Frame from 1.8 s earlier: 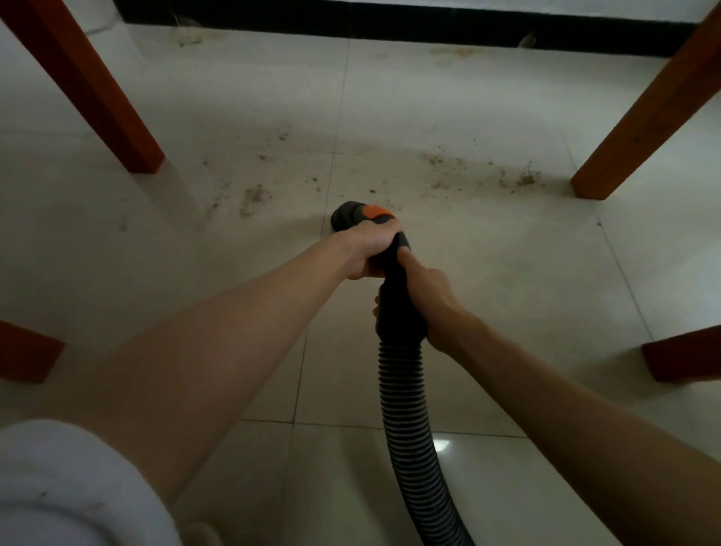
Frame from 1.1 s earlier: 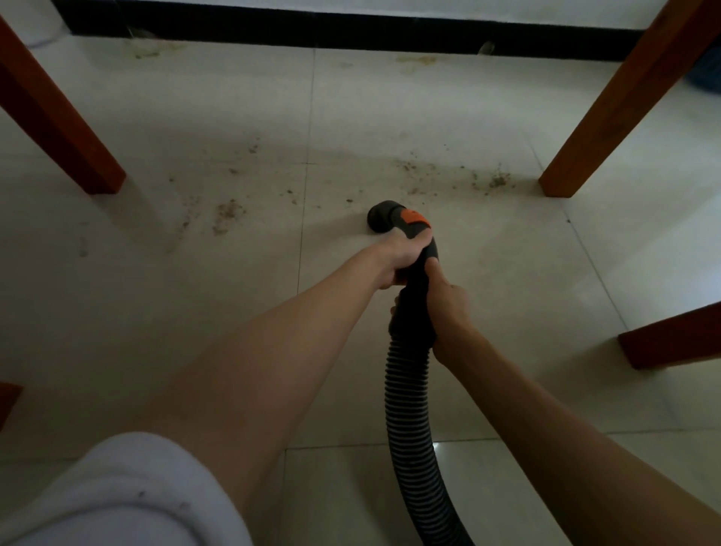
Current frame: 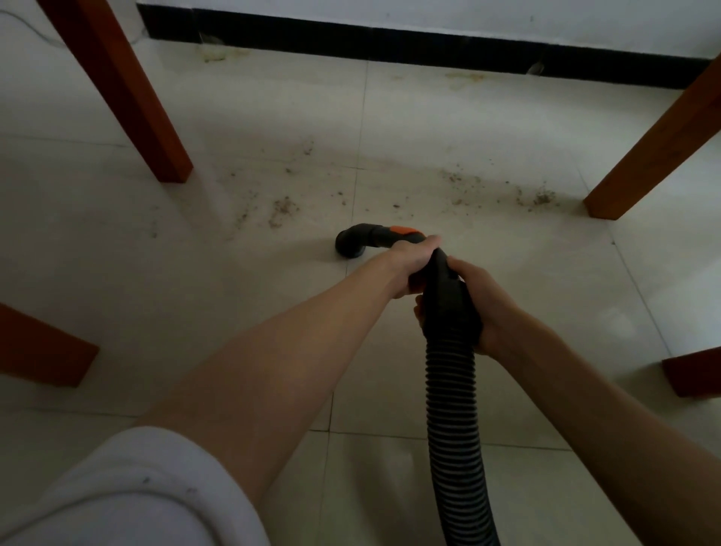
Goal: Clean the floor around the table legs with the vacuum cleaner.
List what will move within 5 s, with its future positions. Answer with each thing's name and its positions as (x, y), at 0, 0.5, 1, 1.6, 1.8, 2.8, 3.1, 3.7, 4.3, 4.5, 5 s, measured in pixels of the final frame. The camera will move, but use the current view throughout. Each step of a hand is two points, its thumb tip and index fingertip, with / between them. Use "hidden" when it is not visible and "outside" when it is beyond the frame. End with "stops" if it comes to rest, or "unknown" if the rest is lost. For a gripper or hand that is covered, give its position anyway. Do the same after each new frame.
black vacuum hose wand with orange collar and round nozzle: (434, 258) (407, 238) (387, 233) (368, 230) (360, 229) (334, 226) (321, 231) (301, 241) (258, 235) (243, 234) (219, 230)
left hand: (440, 237)/(433, 259) (413, 218)/(401, 243) (390, 211)/(379, 237) (374, 210)/(365, 233) (364, 208)/(356, 234) (337, 211)/(331, 235) (325, 213)/(318, 240) (304, 217)/(297, 248) (258, 214)/(253, 241) (244, 214)/(246, 242) (217, 209)/(222, 237)
right hand: (434, 261)/(412, 285) (406, 242)/(383, 263) (380, 237)/(359, 255) (364, 232)/(340, 255) (354, 230)/(331, 252) (328, 229)/(308, 250) (313, 234)/(292, 258) (292, 244)/(271, 266) (248, 239)/(230, 263) (234, 240)/(219, 264) (210, 232)/(193, 256)

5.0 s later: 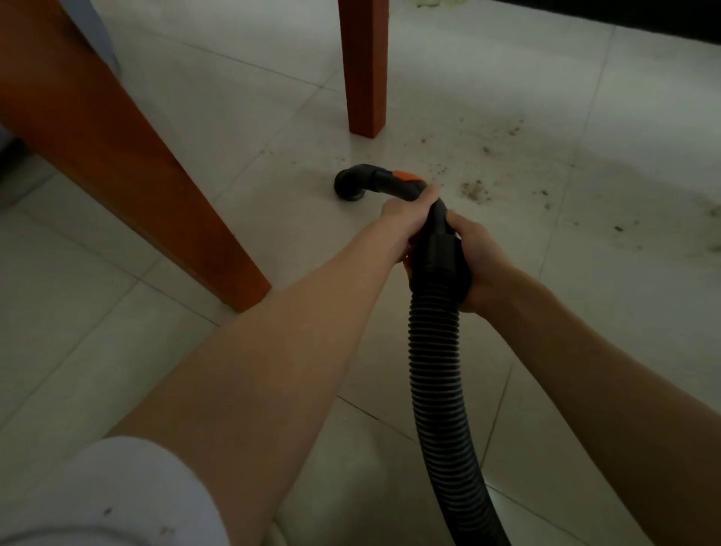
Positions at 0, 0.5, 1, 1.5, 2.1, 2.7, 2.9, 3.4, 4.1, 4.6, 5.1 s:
black vacuum hose wand with orange collar and round nozzle: (435, 211) (399, 196) (390, 180) (353, 164) (334, 162) (349, 169) (338, 180) (324, 216) (325, 209) (335, 180) (341, 181)
left hand: (440, 186)/(423, 216) (399, 174)/(388, 193) (387, 156)/(378, 179) (358, 149)/(348, 172) (337, 147)/(329, 165) (352, 154)/(344, 168) (339, 152)/(322, 171) (329, 198)/(333, 213) (323, 177)/(328, 202) (334, 149)/(334, 177) (342, 148)/(337, 174)
right hand: (433, 213)/(403, 235) (400, 209)/(376, 240) (391, 195)/(368, 237) (352, 174)/(332, 214) (338, 168)/(313, 203) (349, 183)/(330, 226) (333, 206)/(324, 244) (313, 243)/(306, 259) (317, 227)/(318, 247) (329, 193)/(325, 214) (333, 195)/(329, 213)

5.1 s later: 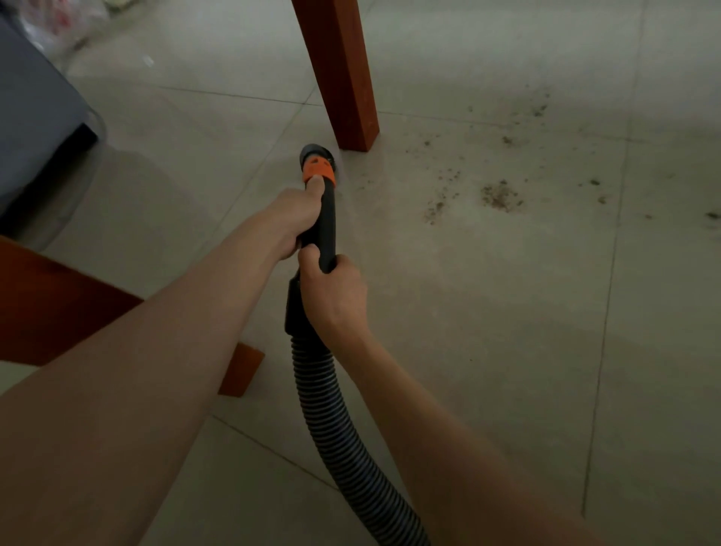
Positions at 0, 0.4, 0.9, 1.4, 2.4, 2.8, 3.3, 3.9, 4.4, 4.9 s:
black vacuum hose wand with orange collar and round nozzle: (323, 220) (346, 205) (327, 221) (333, 277) (353, 239) (330, 253) (358, 243) (375, 222) (387, 257) (414, 239)
left hand: (320, 177)/(323, 207) (337, 164)/(349, 199) (316, 179)/(323, 210) (320, 228)/(323, 260) (346, 190)/(352, 225) (328, 203)/(326, 237) (364, 191)/(355, 225) (383, 170)/(377, 210) (393, 204)/(380, 246) (420, 184)/(407, 227)
right hand: (309, 245)/(308, 268) (332, 230)/(335, 254) (315, 246)/(317, 270) (320, 311)/(320, 339) (338, 265)/(335, 292) (311, 286)/(307, 314) (341, 266)/(330, 299) (359, 240)/(340, 270) (375, 286)/(355, 317) (398, 264)/(382, 293)

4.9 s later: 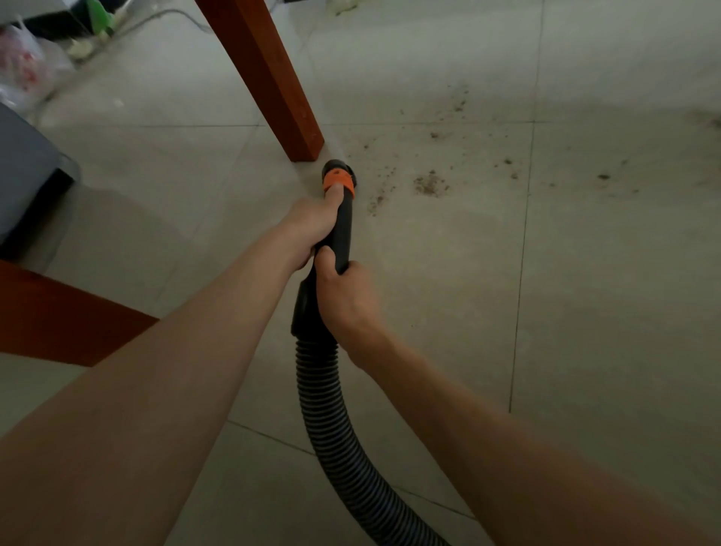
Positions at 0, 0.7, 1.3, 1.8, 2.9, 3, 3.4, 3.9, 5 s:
black vacuum hose wand with orange collar and round nozzle: (339, 226) (306, 272) (342, 288) (366, 265) (353, 234) (363, 232) (384, 223) (412, 235) (433, 224)
left hand: (339, 181)/(340, 219) (307, 228)/(312, 260) (351, 242)/(353, 281) (375, 219)/(376, 259) (352, 194)/(343, 226) (361, 192)/(354, 224) (390, 180)/(384, 215) (423, 190)/(403, 224) (438, 178)/(425, 212)
right hand: (319, 246)/(314, 273) (289, 299)/(283, 326) (329, 310)/(299, 342) (355, 280)/(328, 314) (352, 250)/(322, 297) (358, 246)/(327, 293) (383, 232)/(349, 278) (407, 247)/(365, 288) (438, 233)/(399, 277)

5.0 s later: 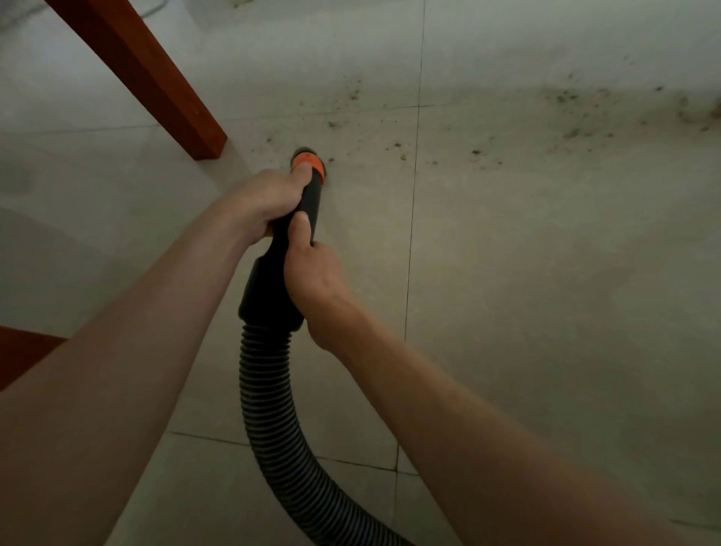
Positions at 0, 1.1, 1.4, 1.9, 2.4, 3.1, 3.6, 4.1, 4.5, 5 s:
black vacuum hose wand with orange collar and round nozzle: (303, 206) (288, 201) (313, 221) (370, 226) (427, 225) (487, 227) (372, 243) (401, 262) (460, 266) (656, 354)
left hand: (307, 163)/(306, 196) (285, 158)/(288, 191) (320, 178)/(320, 214) (389, 182)/(380, 221) (451, 180)/(435, 221) (517, 182)/(494, 222) (400, 188)/(396, 225) (429, 219)/(414, 265) (472, 271)/(443, 295) (716, 372)/(633, 363)
right hand: (294, 212)/(270, 258) (278, 206)/(261, 251) (301, 231)/(274, 273) (357, 234)/(327, 269) (418, 233)/(378, 263) (477, 232)/(436, 253) (444, 251)/(420, 272) (422, 203)/(418, 226) (491, 215)/(475, 234) (703, 301)/(670, 329)

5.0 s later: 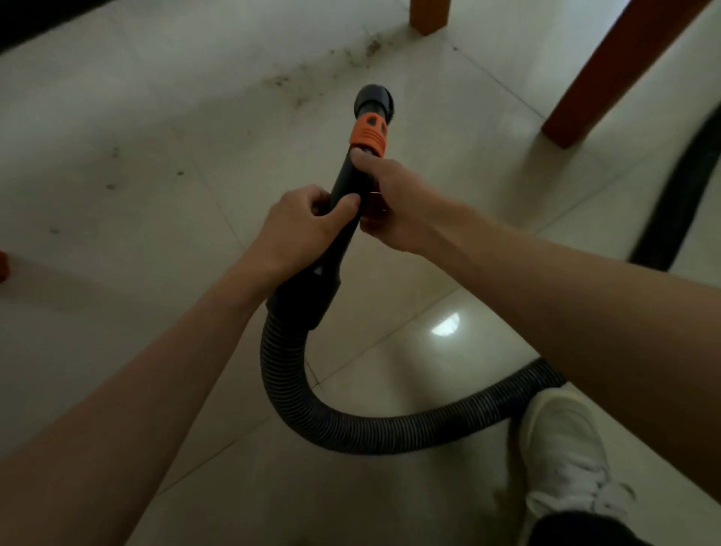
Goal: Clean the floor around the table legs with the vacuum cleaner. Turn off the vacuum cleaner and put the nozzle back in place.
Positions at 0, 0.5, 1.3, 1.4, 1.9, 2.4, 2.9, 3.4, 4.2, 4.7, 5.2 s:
black vacuum hose wand with orange collar and round nozzle: (346, 200) (471, 287) hidden hidden hidden hidden hidden hidden hidden hidden hidden
left hand: (357, 191)/(341, 211) (505, 300)/(486, 308) unknown
right hand: (346, 163)/(348, 185) (461, 246)/(453, 268) unknown

